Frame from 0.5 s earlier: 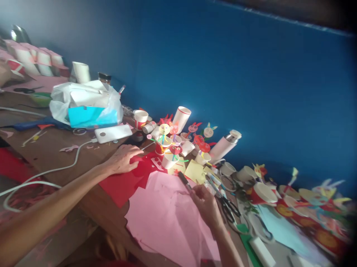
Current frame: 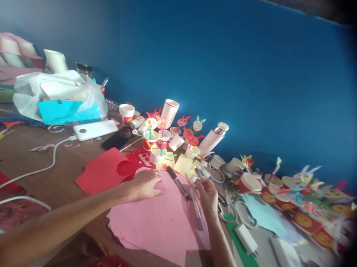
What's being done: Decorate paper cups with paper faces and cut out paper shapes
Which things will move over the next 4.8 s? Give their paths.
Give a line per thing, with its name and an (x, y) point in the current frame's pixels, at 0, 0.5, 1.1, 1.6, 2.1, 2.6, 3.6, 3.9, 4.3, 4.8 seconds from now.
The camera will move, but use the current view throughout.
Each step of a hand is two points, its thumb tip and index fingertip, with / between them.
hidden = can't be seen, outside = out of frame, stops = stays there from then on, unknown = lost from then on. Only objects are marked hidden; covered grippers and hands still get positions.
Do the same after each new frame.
pink paper sheet with cut edges: (156, 213) (151, 215) (145, 177) (141, 191) (141, 210) (154, 218) (156, 212) stops
small pink paper cutout: (145, 159) (145, 159) (145, 159) (145, 159) (145, 159) (145, 159) (145, 159) (145, 159) (145, 160) (151, 164)
left hand: (163, 194)/(158, 189) (164, 187)/(164, 191) (146, 152)/(147, 152) (148, 158)/(147, 164) (152, 178)/(152, 182) (168, 197)/(168, 196) (143, 154)/(144, 159) (142, 155)/(140, 154) (140, 156)/(140, 156) (150, 165)/(154, 158)
right hand: (198, 181)/(198, 183) (193, 184)/(192, 186) (196, 182)/(195, 182) (185, 190)/(179, 188) (198, 187)/(194, 188) (197, 188)/(193, 188) (182, 194)/(176, 197) (173, 200)/(168, 199) (172, 200)/(169, 202) (180, 192)/(176, 195)

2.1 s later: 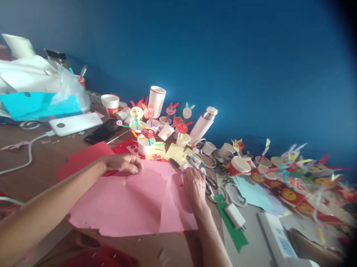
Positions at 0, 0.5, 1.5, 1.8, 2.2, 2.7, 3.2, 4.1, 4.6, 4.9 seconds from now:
pink paper sheet with cut edges: (126, 200) (140, 206) (136, 203) stops
black-capped marker: (175, 165) (175, 165) (175, 165) (175, 165) (175, 165) (175, 165) (175, 165) (165, 170) (163, 163) (163, 163)
small pink paper cutout: (133, 150) (133, 150) (133, 150) (133, 150) (133, 152) (136, 155) (167, 151) (151, 143) (167, 161) (172, 169)
left hand: (137, 168)/(139, 172) (157, 185)/(157, 185) (129, 145)/(131, 150) (129, 146)/(128, 147) (128, 148)/(128, 148) (133, 155)/(139, 148) (167, 150)/(164, 153) (151, 141)/(150, 138) (165, 161)/(165, 162) (168, 168)/(169, 171)
right hand: (188, 173)/(184, 174) (186, 174)/(183, 175) (170, 181)/(164, 185) (160, 187)/(155, 187) (160, 187)/(157, 190) (167, 179)/(164, 182) (177, 177)/(172, 176) (166, 183)/(162, 184) (174, 173)/(173, 177) (172, 174)/(172, 178)

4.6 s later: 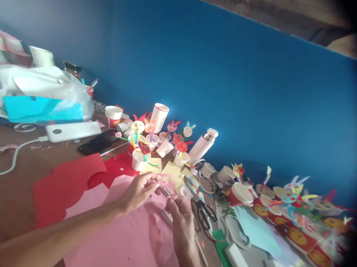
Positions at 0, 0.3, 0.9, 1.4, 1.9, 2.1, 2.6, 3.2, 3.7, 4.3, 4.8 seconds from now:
small pink paper cutout: (163, 182) (168, 193) (167, 193) (169, 193) (170, 195) (170, 192) (171, 198) hidden hidden hidden hidden
yellow paper piece with small notch: (173, 174) (173, 174) (173, 174) (173, 174) (173, 174) (173, 174) (173, 174) (173, 174) (173, 174) (176, 162) (149, 172)
left hand: (162, 183)/(161, 183) (164, 191)/(165, 194) (162, 191)/(165, 194) (165, 190)/(164, 199) (169, 195)/(166, 200) (166, 194)/(163, 197) (167, 198)/(166, 200) (148, 195)/(153, 194) (134, 189)/(140, 191) (147, 206)/(156, 213) (149, 204)/(152, 213)
right hand: (170, 198)/(168, 202) (167, 199)/(167, 204) (164, 201)/(163, 204) (168, 199)/(165, 203) (169, 198)/(168, 203) (175, 196)/(170, 206) (167, 198)/(165, 202) (182, 194)/(181, 199) (184, 180)/(182, 182) (183, 172)/(180, 175) (161, 178)/(158, 180)

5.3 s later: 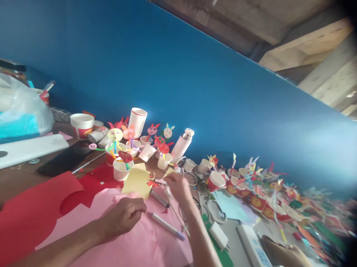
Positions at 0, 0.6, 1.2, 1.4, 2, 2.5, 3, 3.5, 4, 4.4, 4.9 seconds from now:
pink paper sheet with cut edges: (106, 246) (106, 246) (106, 246) (106, 246) (106, 246) (106, 246) (106, 246) (106, 246) (106, 246) (106, 246) (116, 246)
yellow paper piece with round hole: (170, 173) (170, 175) (184, 172) (188, 163) (144, 185) (151, 178) (140, 182) (144, 190) (147, 187) (176, 183) (177, 189)
left hand: (139, 210)/(144, 217) (138, 207)/(144, 214) (137, 208)/(143, 215) (137, 208)/(144, 214) (142, 190)/(148, 189) (147, 199)/(154, 196) (144, 190)/(143, 199) (144, 202)/(143, 208) (146, 197)/(145, 199) (148, 204)/(150, 202) (142, 209)/(140, 214)
right hand: (169, 180)/(166, 181) (183, 177)/(181, 180) (192, 165)/(190, 167) (195, 163)/(194, 164) (159, 187)/(156, 188) (161, 192)/(158, 194) (157, 195)/(151, 196) (150, 207)/(145, 209) (157, 199)/(152, 200) (187, 188)/(184, 186) (185, 187)/(184, 186)

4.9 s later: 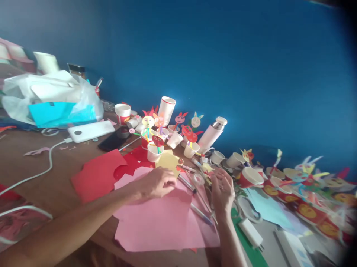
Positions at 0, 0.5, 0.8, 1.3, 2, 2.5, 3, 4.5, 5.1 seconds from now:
pink paper sheet with cut edges: (153, 210) (170, 161) (175, 150) (213, 149) (191, 155) (186, 151) stops
left hand: (172, 186)/(171, 191) (151, 139)/(147, 140) (153, 136)/(151, 140) (151, 151)/(152, 157) (186, 176)/(182, 182) (185, 174)/(184, 178) (186, 172)/(184, 178) (185, 180)/(184, 185) (183, 180)/(181, 185)
right hand: (214, 175)/(212, 175) (217, 175)/(215, 178) (191, 186)/(190, 189) (212, 176)/(207, 177) (196, 177)/(191, 178) (199, 176)/(197, 182) (189, 178)/(187, 184) (189, 179)/(185, 186) (195, 178)/(187, 186)

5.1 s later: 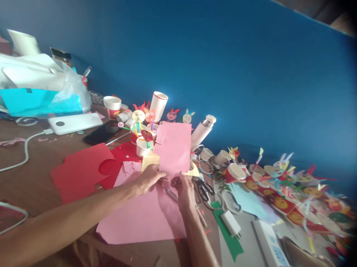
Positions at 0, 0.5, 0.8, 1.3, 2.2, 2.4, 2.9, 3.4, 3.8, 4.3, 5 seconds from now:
yellow paper piece with round hole: (194, 171) (194, 171) (194, 171) (194, 171) (194, 171) (194, 171) (205, 161) (199, 154) stops
black-handled scissors: (203, 190) (203, 190) (203, 190) (203, 190) (200, 186) (201, 186) (221, 199) (183, 215) (165, 200) (165, 198) (166, 197)
right hand: (182, 172)/(174, 180) (182, 172)/(174, 180) (174, 175)/(173, 182) (172, 174)/(172, 179) (206, 188)/(204, 181) (204, 192)/(202, 178) (221, 204)/(217, 195) (187, 236)/(178, 219) (165, 211)/(161, 203) stops

